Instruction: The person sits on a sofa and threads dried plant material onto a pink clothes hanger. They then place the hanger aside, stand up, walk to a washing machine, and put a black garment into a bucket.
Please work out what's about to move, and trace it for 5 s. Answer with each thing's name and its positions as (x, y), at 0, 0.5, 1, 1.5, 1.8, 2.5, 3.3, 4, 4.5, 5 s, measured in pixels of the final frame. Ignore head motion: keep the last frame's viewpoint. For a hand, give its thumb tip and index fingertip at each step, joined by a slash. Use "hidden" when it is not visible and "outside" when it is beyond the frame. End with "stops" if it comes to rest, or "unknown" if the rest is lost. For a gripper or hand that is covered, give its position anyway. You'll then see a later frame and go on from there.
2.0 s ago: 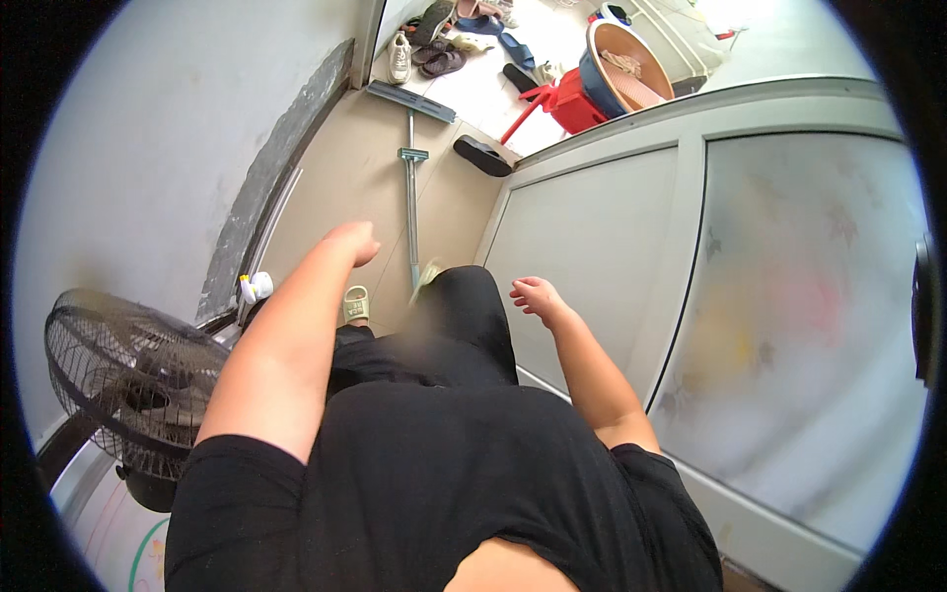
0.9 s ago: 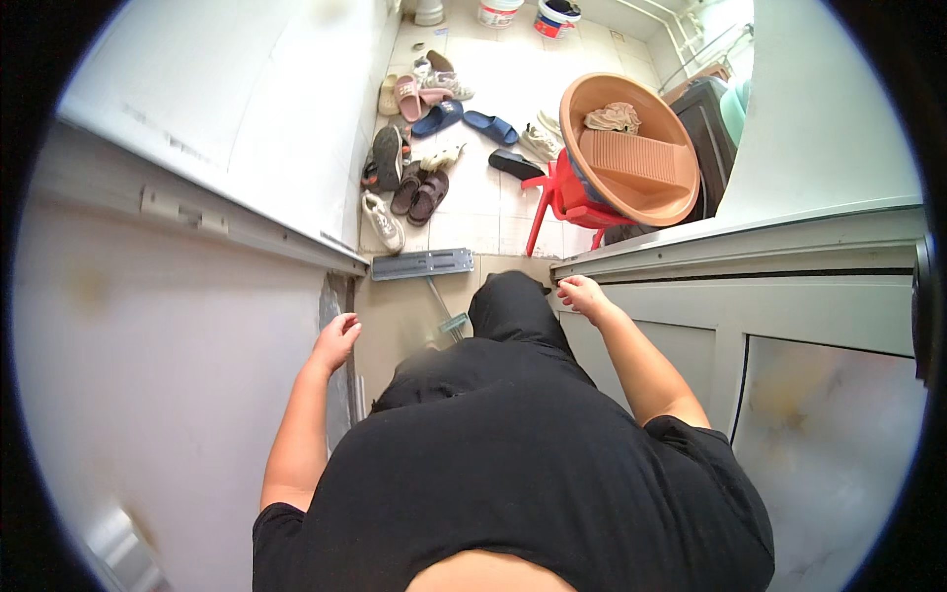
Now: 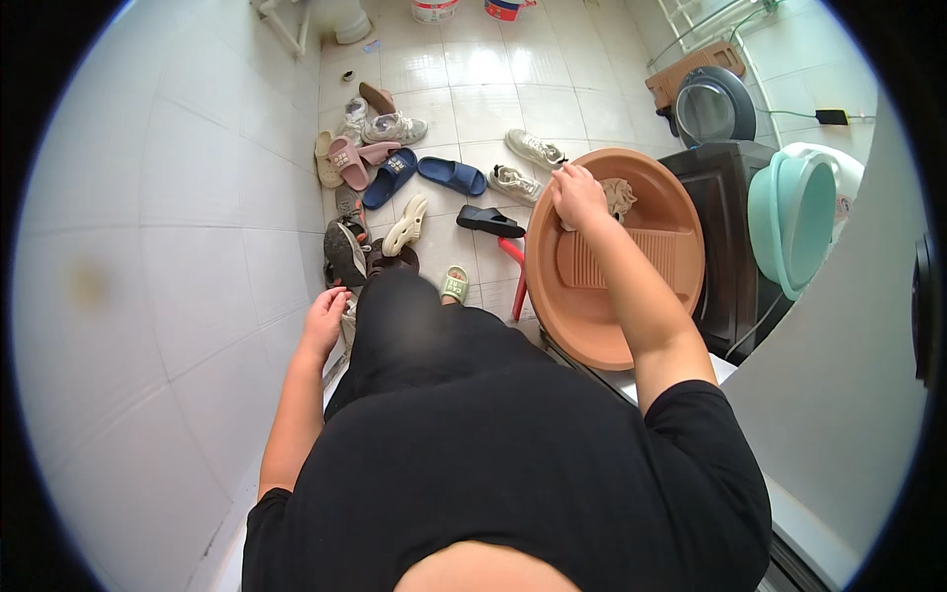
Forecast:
white plastic bucket with red label: (506, 7) (506, 7) (506, 7) (506, 7) (506, 7) (506, 7) (523, 15) (633, 131) stops
dark garment with pale print: outside outside outside outside outside outside outside outside (632, 133) (666, 141)
left hand: (343, 294)/(348, 289) (385, 162)/(389, 161) (402, 82)/(404, 87) outside/(508, 0) outside outside/(495, 2) (507, 28)/(511, 32) (613, 103)/(624, 101) (624, 105)/(638, 109) (651, 118)/(659, 120)
right hand: (553, 190)/(554, 178) (550, 200)/(554, 189) (559, 170)/(561, 169) (602, 74)/(601, 80) (615, 38)/(616, 45) (559, 32)/(557, 38) (551, 68)/(545, 70) (615, 121)/(623, 132) (624, 127)/(639, 139) (681, 151)/(680, 154)

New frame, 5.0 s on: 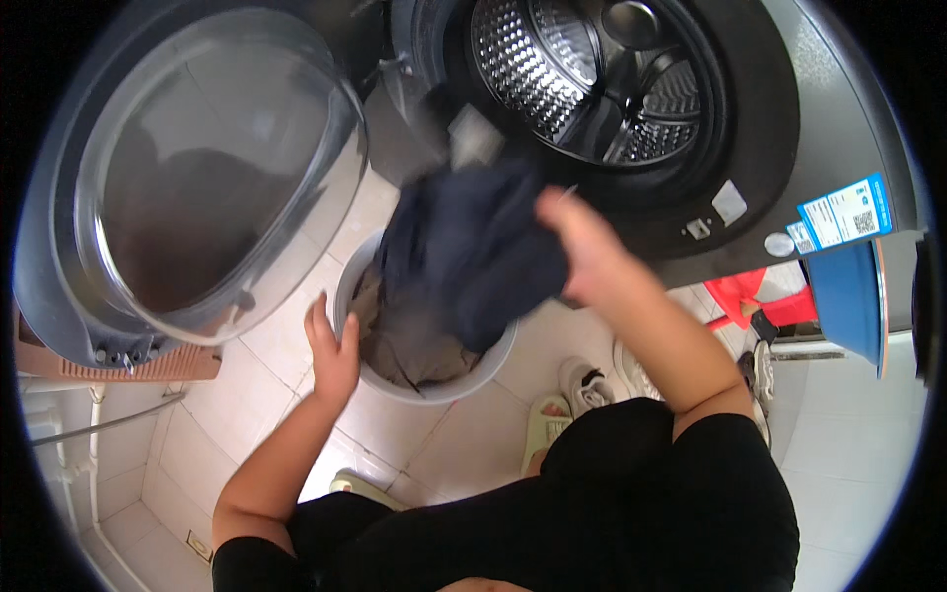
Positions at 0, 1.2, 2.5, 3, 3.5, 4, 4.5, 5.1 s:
white plastic bucket with red label: (426, 326) (422, 319) (415, 324) (413, 324) (417, 328) (414, 329) (410, 327) (405, 333)
dark garment with pale print: (473, 244) (571, 107) hidden hidden hidden hidden hidden hidden
charcoal garment with lettering: hidden hidden (419, 316) (492, 208) (601, 95) (601, 95) hidden hidden
dark navy garment: hidden hidden hidden (421, 326) (421, 326) (422, 329) (568, 97) (568, 97)
black garment with white stripes: hidden hidden hidden (394, 270) (394, 270) (394, 270) (394, 270) (417, 320)
left hand: (354, 320)/(324, 297) (360, 301)/(341, 280) stops
right hand: (537, 181)/(505, 178) (489, 166)/(514, 132) (434, 358)/(406, 301) (476, 193)/(499, 158) (431, 355)/(414, 284) (450, 313)/(447, 274) (445, 204)/(465, 161) (441, 307)/(438, 275)

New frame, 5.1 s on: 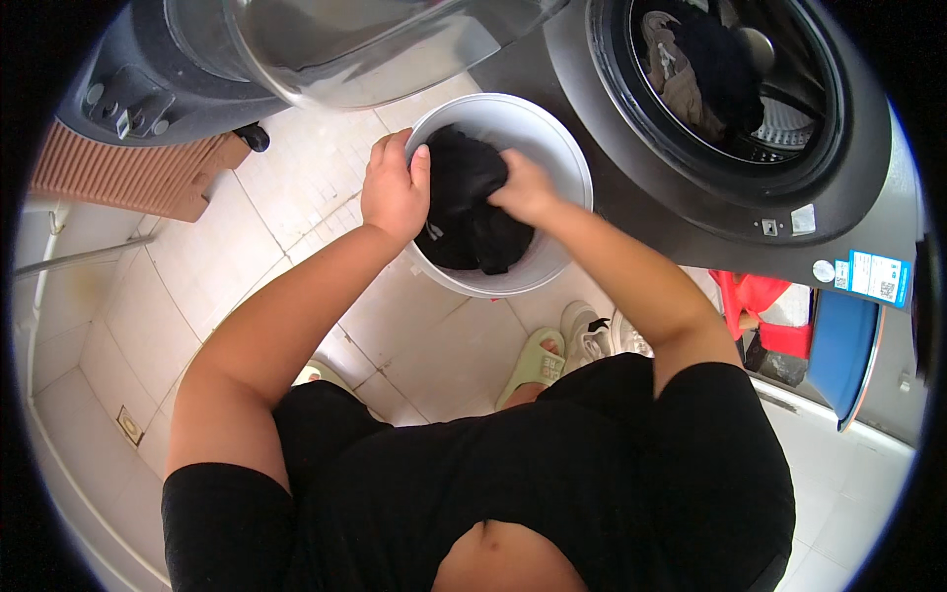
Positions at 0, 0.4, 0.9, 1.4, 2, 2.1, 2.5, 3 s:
black garment with white stripes: (471, 200) (685, 69) (701, 89) (701, 89) hidden hidden hidden hidden
long black garment: hidden (464, 208) (464, 208) (457, 215) (605, 158) (568, 170) (531, 178) (523, 190)
right hand: (494, 197)/(498, 164) (773, 89)/(763, 83) (504, 137)/(504, 130) (458, 197)/(469, 182) (775, 81)/(769, 76) (750, 64)/(748, 66) (458, 235)/(472, 175) (524, 186)/(513, 167)

